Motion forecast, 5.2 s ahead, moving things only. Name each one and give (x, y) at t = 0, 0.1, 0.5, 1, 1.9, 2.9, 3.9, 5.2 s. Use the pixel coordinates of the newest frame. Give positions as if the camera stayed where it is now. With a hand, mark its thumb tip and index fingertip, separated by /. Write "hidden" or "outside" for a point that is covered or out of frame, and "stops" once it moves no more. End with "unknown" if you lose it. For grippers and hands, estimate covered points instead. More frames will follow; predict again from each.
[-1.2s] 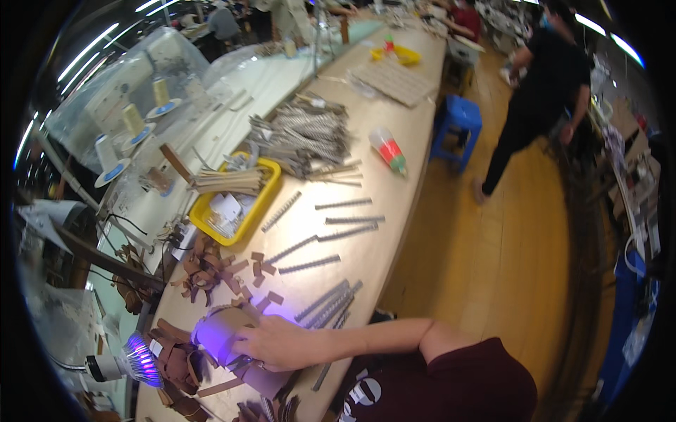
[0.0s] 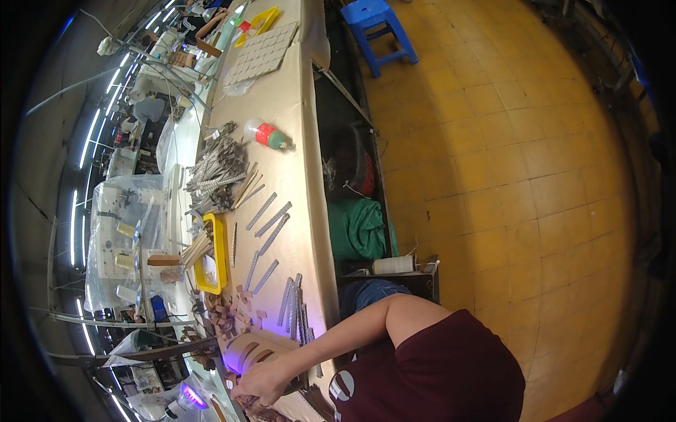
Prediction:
glue bottle with red label and green cap: (267, 135) (267, 135) (267, 135) (267, 135) (275, 129) (197, 242) (200, 278) (200, 278)
bunch of braided metallic straps: (289, 416) (285, 417) (303, 412) (295, 402) (287, 410) (305, 414) (306, 416) hidden
pale grey rag: (198, 228) (198, 228) (198, 228) (198, 228) (198, 228) (198, 228) (198, 228) (290, 143)
black thread snips: hidden (243, 399) (256, 395) (261, 390) hidden (163, 224) (165, 223) (302, 128)
left hand: (272, 393)/(279, 386) (276, 395)/(282, 388) (280, 396)/(287, 389) (288, 387)/(295, 378) (287, 403)/(291, 393) (290, 415)/(296, 405) (294, 415)/(297, 406) (286, 398)/(290, 391)
right hand: (253, 413)/(247, 399) (244, 413)/(242, 401) (260, 407)/(275, 398) (265, 404)/(280, 394) (276, 145)/(282, 117) (187, 231)/(187, 229) (179, 231)/(172, 228) (297, 136)/(304, 122)

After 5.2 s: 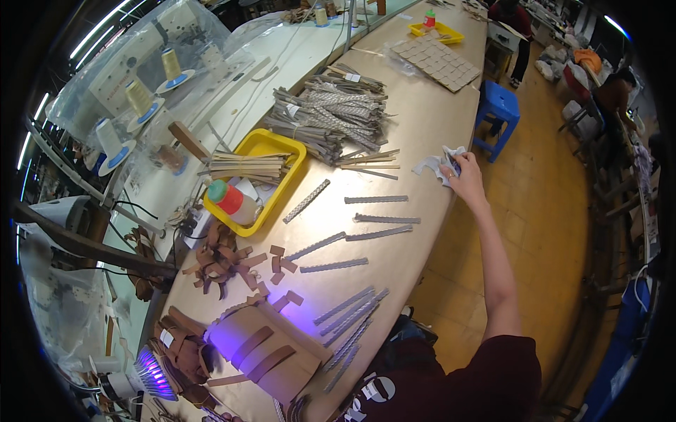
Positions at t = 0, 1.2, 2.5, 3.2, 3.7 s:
bunch of braided metallic straps: hidden outside outside (244, 400) (249, 370)
pale grey rag: (439, 166) (429, 167) (393, 140) (256, 135) (206, 302)
black thread snips: (452, 162) (440, 169) (405, 120) (265, 116) (218, 326)
left hand: (246, 392)/(249, 383) (252, 409)/(256, 401) outside (231, 390)/(240, 375) (247, 358)/(264, 354)
right hand: (445, 165)/(454, 159) (449, 172)/(450, 174) (396, 137)/(392, 135) (256, 124)/(265, 107) (223, 347)/(220, 339)

